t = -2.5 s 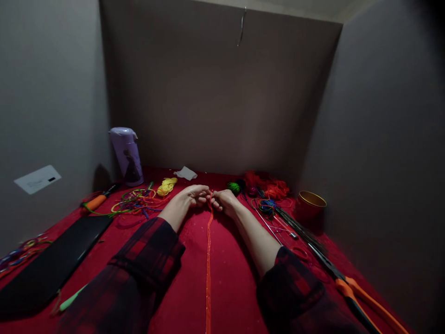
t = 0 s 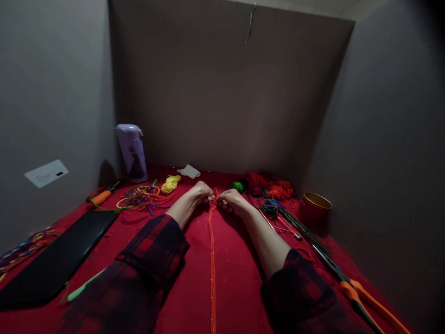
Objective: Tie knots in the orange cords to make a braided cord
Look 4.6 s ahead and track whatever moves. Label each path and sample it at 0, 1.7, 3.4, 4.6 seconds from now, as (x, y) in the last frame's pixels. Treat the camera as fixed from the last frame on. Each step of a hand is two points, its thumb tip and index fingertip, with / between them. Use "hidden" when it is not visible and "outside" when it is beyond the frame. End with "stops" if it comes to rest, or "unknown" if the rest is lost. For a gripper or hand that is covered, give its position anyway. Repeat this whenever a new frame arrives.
left hand: (213, 194)/(214, 196) (222, 191)/(219, 194) (213, 196)/(214, 195) (216, 189)/(216, 189)
right hand: (217, 199)/(219, 202) (221, 193)/(223, 198) (218, 194)/(214, 191) (217, 194)/(219, 196)

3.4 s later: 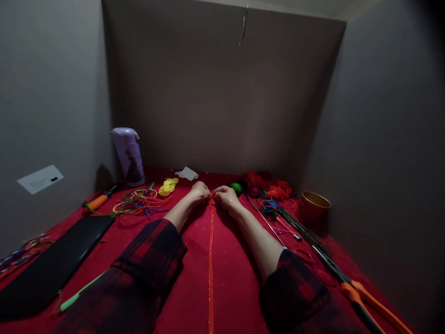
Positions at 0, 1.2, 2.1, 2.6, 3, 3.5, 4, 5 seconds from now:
right hand: (216, 196)/(212, 193) (215, 196)/(217, 198) (216, 198)/(217, 199) (213, 201)/(214, 203) (220, 187)/(220, 194) (215, 199)/(215, 198) (213, 195)/(216, 195) (218, 196)/(217, 195)

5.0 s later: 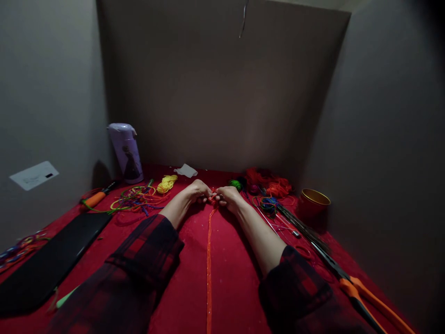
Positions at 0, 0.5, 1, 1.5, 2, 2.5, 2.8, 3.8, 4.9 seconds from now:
left hand: (213, 196)/(213, 197) (210, 195)/(211, 197) (211, 194)/(212, 195) (209, 197)/(214, 196) (210, 206)/(211, 205) (212, 192)/(216, 193) (212, 194)/(215, 196) (218, 193)/(214, 195) (214, 194)/(213, 195)

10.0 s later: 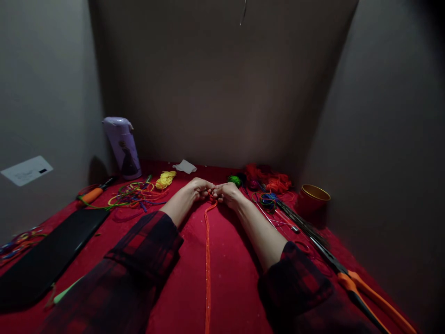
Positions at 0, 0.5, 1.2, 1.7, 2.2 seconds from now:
right hand: (216, 194)/(213, 191) (219, 192)/(217, 192) (218, 189)/(216, 188) (218, 191)/(220, 192) (223, 203)/(230, 209)

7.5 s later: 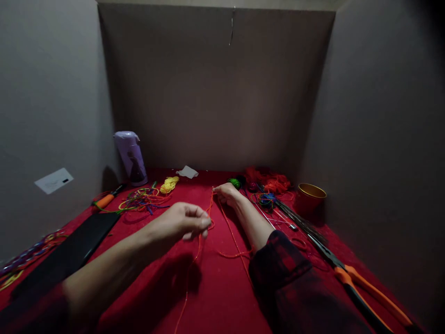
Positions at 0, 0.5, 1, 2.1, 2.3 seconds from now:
orange cords: (207, 234) (211, 251) (211, 245) stops
right hand: (212, 186)/(212, 188) (211, 187)/(212, 189) (212, 186)/(211, 189) (214, 195)/(220, 194) (214, 195)/(219, 194)

